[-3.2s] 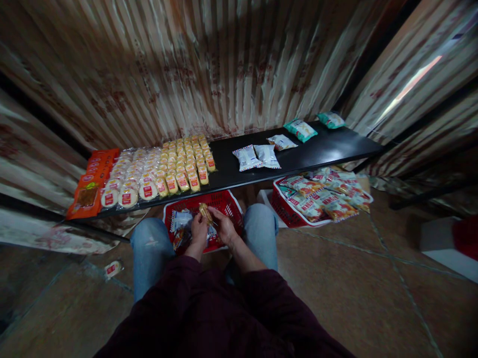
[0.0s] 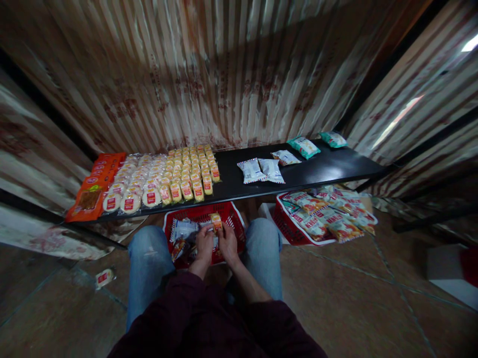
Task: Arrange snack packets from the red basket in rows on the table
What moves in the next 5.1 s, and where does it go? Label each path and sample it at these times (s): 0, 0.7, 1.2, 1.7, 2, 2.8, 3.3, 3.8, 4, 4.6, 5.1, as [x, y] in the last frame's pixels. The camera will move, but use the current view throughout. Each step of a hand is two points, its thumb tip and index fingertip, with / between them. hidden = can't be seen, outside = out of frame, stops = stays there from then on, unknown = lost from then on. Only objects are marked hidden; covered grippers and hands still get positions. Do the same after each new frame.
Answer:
yellow cake packet with red label: [217, 223] [223, 210] [222, 191] [222, 184] [219, 184] [216, 185] [216, 184] [217, 183] stops
right hand: [220, 229]/[219, 223] [226, 212]/[226, 205] [226, 190]/[226, 185] [225, 183]/[223, 179] [222, 182]/[221, 178] [224, 174]/[220, 172] [228, 167]/[223, 166] [224, 162]/[216, 162] [226, 161]/[219, 162] [223, 147]/[218, 149] [220, 146]/[213, 149]

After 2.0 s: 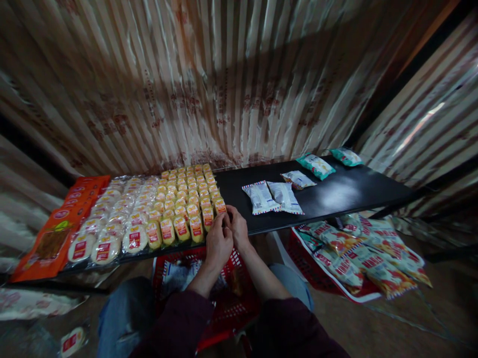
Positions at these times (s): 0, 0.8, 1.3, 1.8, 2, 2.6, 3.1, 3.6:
left hand: [226, 230]/[226, 213] [227, 226]/[226, 214] [226, 230]/[228, 215] [221, 230]/[223, 216] [221, 228]/[224, 213] [227, 220]/[228, 207] [226, 220]/[228, 207] [226, 223]/[230, 209]
right hand: [225, 214]/[223, 209] [227, 206]/[222, 200] [232, 197]/[224, 193] [226, 190]/[217, 187] [228, 189]/[219, 187] [224, 169]/[217, 170] [220, 167]/[212, 170] [233, 178]/[222, 176]

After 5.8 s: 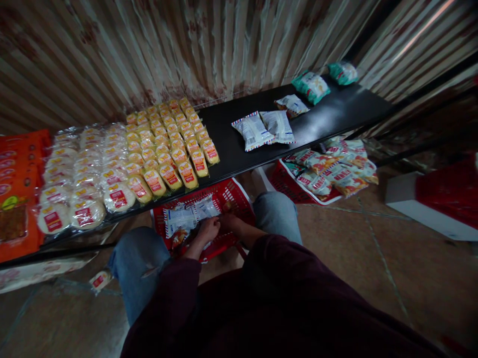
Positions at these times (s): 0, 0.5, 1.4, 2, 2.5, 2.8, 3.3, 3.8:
left hand: [218, 224]/[222, 220] [211, 216]/[213, 208] unknown

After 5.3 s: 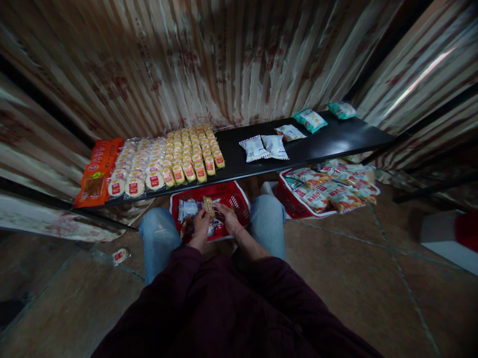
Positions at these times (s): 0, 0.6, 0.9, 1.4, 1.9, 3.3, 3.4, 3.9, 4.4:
yellow cake packet with red label: [208, 207] [206, 210] [206, 210] [213, 206] [219, 197] [222, 167] stops
left hand: [210, 212]/[210, 209] [208, 214]/[208, 212] [208, 216]/[207, 213] [211, 213]/[212, 210] [217, 211]/[219, 203] [222, 177]/[225, 168] [222, 177]/[225, 167] [223, 182]/[227, 170] [224, 183]/[227, 172]
right hand: [217, 206]/[215, 205] [215, 208]/[212, 206] [214, 208]/[211, 208] [213, 210]/[213, 209] [221, 204]/[220, 200] [225, 168]/[225, 165] [225, 168]/[225, 165] [226, 166]/[226, 163] [231, 159]/[227, 158]

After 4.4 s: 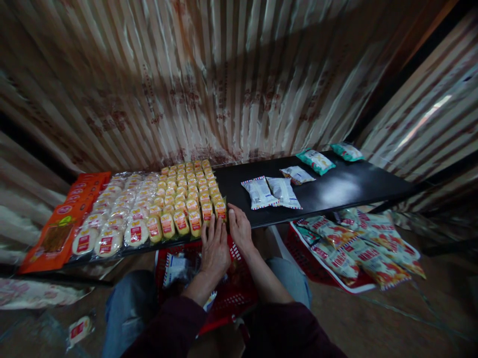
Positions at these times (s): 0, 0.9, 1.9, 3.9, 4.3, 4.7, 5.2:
yellow cake packet with red label: hidden hidden hidden [211, 264] [206, 272] [205, 280] [207, 290]
left hand: [223, 240]/[226, 224] [229, 242]/[229, 223] [219, 284]/[225, 280] [217, 274]/[216, 269] [209, 276]/[207, 272] [207, 281]/[206, 277] [205, 286]/[207, 280]
right hand: [232, 210]/[226, 205] [231, 208]/[226, 201] [223, 263]/[224, 261] [221, 251]/[218, 263] [215, 260]/[212, 262] [216, 269]/[213, 268] [213, 274]/[214, 276]

